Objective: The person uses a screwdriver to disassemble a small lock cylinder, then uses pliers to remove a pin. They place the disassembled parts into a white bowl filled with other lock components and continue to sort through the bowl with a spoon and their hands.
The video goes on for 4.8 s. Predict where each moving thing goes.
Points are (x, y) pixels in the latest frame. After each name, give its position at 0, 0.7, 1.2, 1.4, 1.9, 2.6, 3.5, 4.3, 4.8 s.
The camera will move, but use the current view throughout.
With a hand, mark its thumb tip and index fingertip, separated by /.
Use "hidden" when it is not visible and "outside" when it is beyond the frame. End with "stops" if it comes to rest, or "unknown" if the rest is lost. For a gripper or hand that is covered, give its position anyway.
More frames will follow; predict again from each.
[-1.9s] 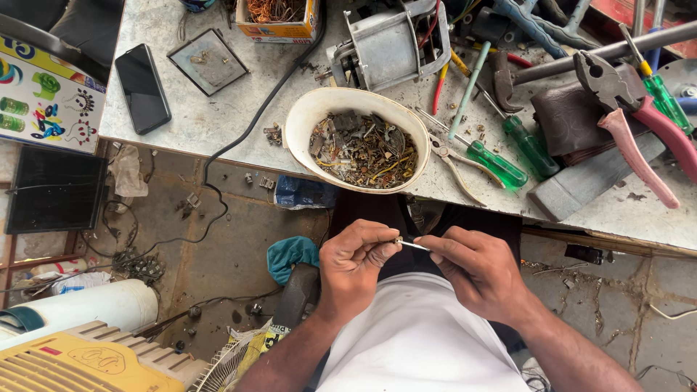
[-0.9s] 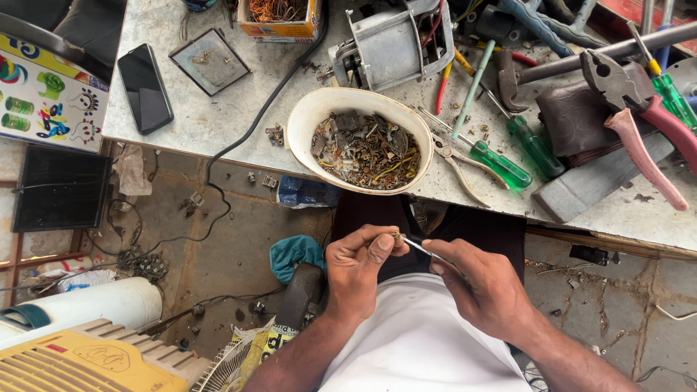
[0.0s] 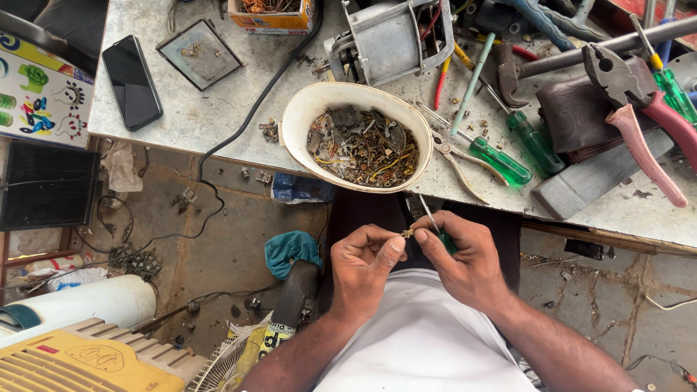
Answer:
small brass lock cylinder: (406, 233) (394, 228) (391, 225) (394, 226) (394, 232) (397, 229) (389, 238) (388, 249) (394, 247)
green-handled screwdriver: (440, 232) (433, 252) (428, 252) (427, 255) (427, 258) (424, 266) (424, 263) (419, 281) (425, 292)
left hand: (401, 244)/(402, 243) (392, 237)/(394, 234) (393, 237)/(395, 233) (394, 236)/(396, 233) (394, 239)/(394, 238) (400, 234)/(392, 228) (404, 241)/(387, 238) (396, 250)/(396, 250) (401, 250)/(398, 245)
right hand: (418, 233)/(416, 230) (424, 254)/(418, 237) (415, 249)/(407, 233) (414, 252)/(406, 239) (419, 255)/(413, 250) (427, 259)/(414, 273) (415, 261)/(408, 260) (419, 273)/(404, 287) (424, 287)/(417, 301)

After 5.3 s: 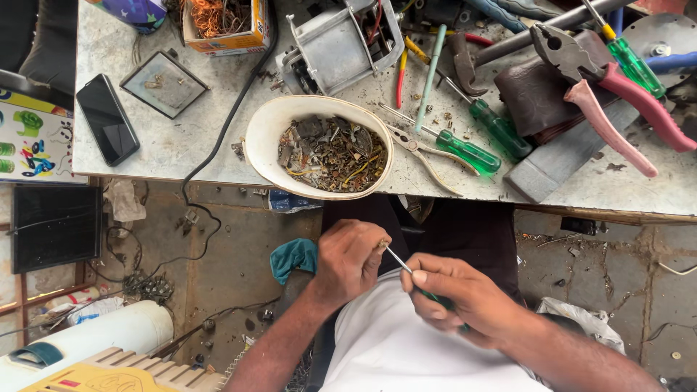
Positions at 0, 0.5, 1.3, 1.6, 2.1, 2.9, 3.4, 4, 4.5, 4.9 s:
small brass lock cylinder: (382, 244) (375, 243) (378, 246) (375, 246) (371, 247) (370, 249) (371, 245) (373, 250) (367, 253) (362, 250)
green-handled screwdriver: (418, 280) (421, 262) (423, 261) (420, 261) (416, 265) (411, 275) (416, 274) (418, 280) (410, 287) (402, 278)
left hand: (388, 240)/(384, 238) (380, 243)/(389, 240) (378, 244)/(379, 237) (376, 256)/(388, 237) (368, 256)/(383, 232) (365, 254)/(380, 241) (368, 260)/(378, 235) (370, 260)/(390, 240) (360, 261)/(382, 238) (357, 258)/(374, 233)
right hand: (416, 274)/(410, 290) (419, 269)/(413, 252) (419, 268)/(412, 253) (417, 270)/(411, 250) (407, 269)/(408, 258) (407, 289)/(397, 267) (424, 274)/(407, 268) (418, 279)/(403, 276) (413, 281)/(398, 294) (397, 285)/(395, 270)

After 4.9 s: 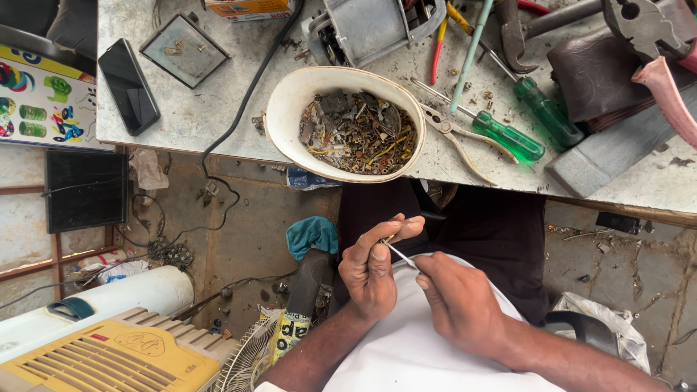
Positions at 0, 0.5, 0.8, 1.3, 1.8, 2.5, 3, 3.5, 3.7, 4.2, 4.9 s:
small brass lock cylinder: (386, 241) (381, 236) (386, 239) (411, 247) (411, 242) (396, 239) (397, 247) (398, 249) (402, 252) stops
green-handled screwdriver: (425, 272) (424, 279) (446, 262) (441, 239) (438, 229) (441, 258) (448, 259) (447, 264) (450, 264) (447, 271) (444, 286)
left hand: (380, 249)/(398, 224) (375, 249)/(393, 223) (390, 260)/(390, 223) (419, 259)/(414, 232) (418, 258)/(413, 228) (402, 248)/(401, 229) (399, 251)/(396, 245) (397, 251)/(396, 248) (398, 255)/(399, 249) (400, 253)/(401, 248) (405, 260)/(402, 253)
right hand: (420, 280)/(417, 264) (433, 261)/(414, 283) (444, 271)/(432, 268) (423, 250)/(421, 247) (422, 243)/(419, 243) (443, 274)/(432, 247) (456, 275)/(436, 257) (451, 278)/(432, 259) (450, 286)/(433, 260) (443, 284)/(433, 265) (448, 285)/(428, 276)

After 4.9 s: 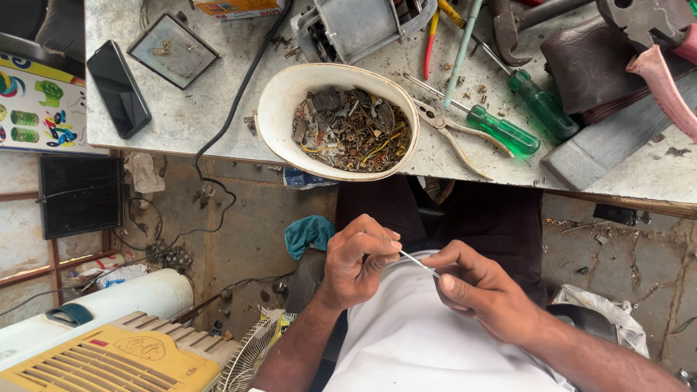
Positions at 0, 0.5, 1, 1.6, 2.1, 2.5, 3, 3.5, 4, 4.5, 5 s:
small brass lock cylinder: (396, 250) (399, 244) (397, 234) (402, 238) (399, 255) (399, 257) (403, 249) (405, 248) (408, 231) (407, 227) (408, 224)
green-handled screwdriver: (441, 279) (444, 273) (442, 259) (442, 268) (438, 285) (434, 288) (437, 277) (451, 263) (450, 256) stops
left hand: (400, 254)/(396, 248) (400, 250)/(394, 235) (396, 246)/(398, 228) (399, 252)/(408, 254) (394, 267)/(402, 272) (391, 267)/(400, 269) (397, 253)/(410, 240) (399, 250)/(405, 242) (403, 240)/(407, 239) stops
right hand: (445, 278)/(424, 270) (440, 285)/(430, 265) (447, 262)/(427, 245) (431, 268)/(434, 265) (436, 288)/(440, 305) (439, 284)/(446, 315) (446, 272)/(451, 303) (452, 266)/(447, 292) (447, 259)/(439, 274) (440, 260)/(441, 273) (438, 258)/(436, 272)

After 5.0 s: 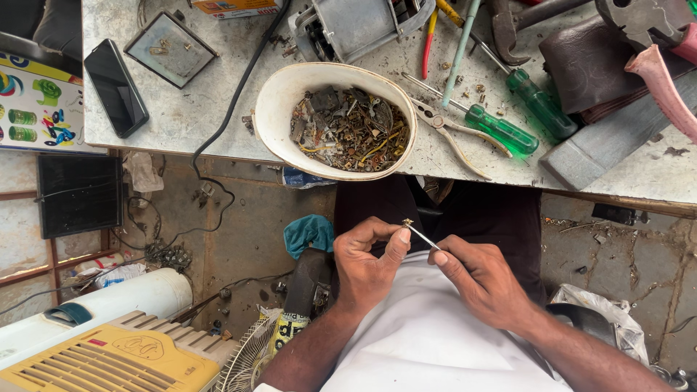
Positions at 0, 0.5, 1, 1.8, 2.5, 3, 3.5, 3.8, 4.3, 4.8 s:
small brass lock cylinder: (407, 223) (404, 226) (405, 229) (400, 231) (395, 229) (393, 232) (394, 233) (393, 226) (409, 244) (410, 249)
green-handled screwdriver: (446, 255) (437, 260) (434, 264) (436, 262) (431, 264) (436, 248) (436, 247) (437, 245) (453, 259) (456, 257)
left hand: (407, 236)/(406, 237) (409, 235)/(405, 244) (408, 236)/(403, 237) (406, 235)/(397, 244) (399, 236)/(391, 237) (392, 239)/(387, 236) (388, 239)/(386, 237) (394, 232)/(389, 228) (405, 240)/(400, 237) (399, 243)/(398, 246)
right hand: (438, 257)/(435, 271) (431, 256)/(425, 273) (436, 258)/(428, 283) (426, 260)/(428, 271) (431, 263)/(418, 237) (433, 267)/(418, 240) (433, 265)/(413, 239) (434, 260)/(418, 228) (431, 259)/(434, 247) (426, 269)/(419, 258)

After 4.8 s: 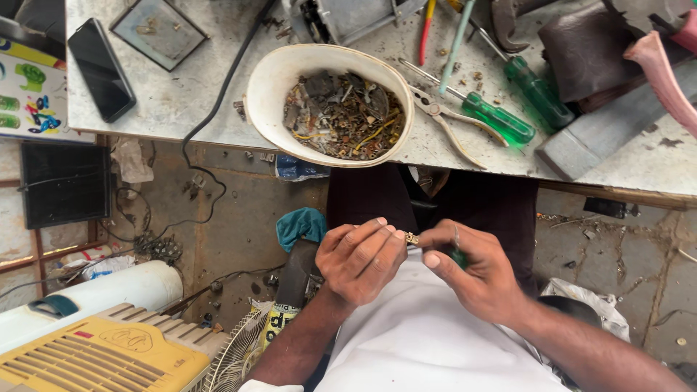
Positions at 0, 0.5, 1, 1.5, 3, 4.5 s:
small brass lock cylinder: (412, 238) (425, 236) (411, 227) (407, 216) (401, 221) (391, 220)
green-handled screwdriver: (457, 248) (455, 227) (445, 219) (453, 225) (518, 75) (509, 82)
large pink-handled pliers: (667, 38) (667, 38) (667, 38) (667, 38) (667, 38) (453, 243)
left hand: (401, 232)/(400, 234) (423, 243)/(414, 234) (414, 236)/(403, 224) (404, 228)/(399, 217) (395, 226)/(399, 219) (387, 218)/(384, 215)
right hand: (427, 260)/(420, 248) (441, 236)/(430, 240) (425, 227)/(416, 229) (411, 225)/(413, 211) (536, 78)/(571, 41) (446, 251)/(443, 224)

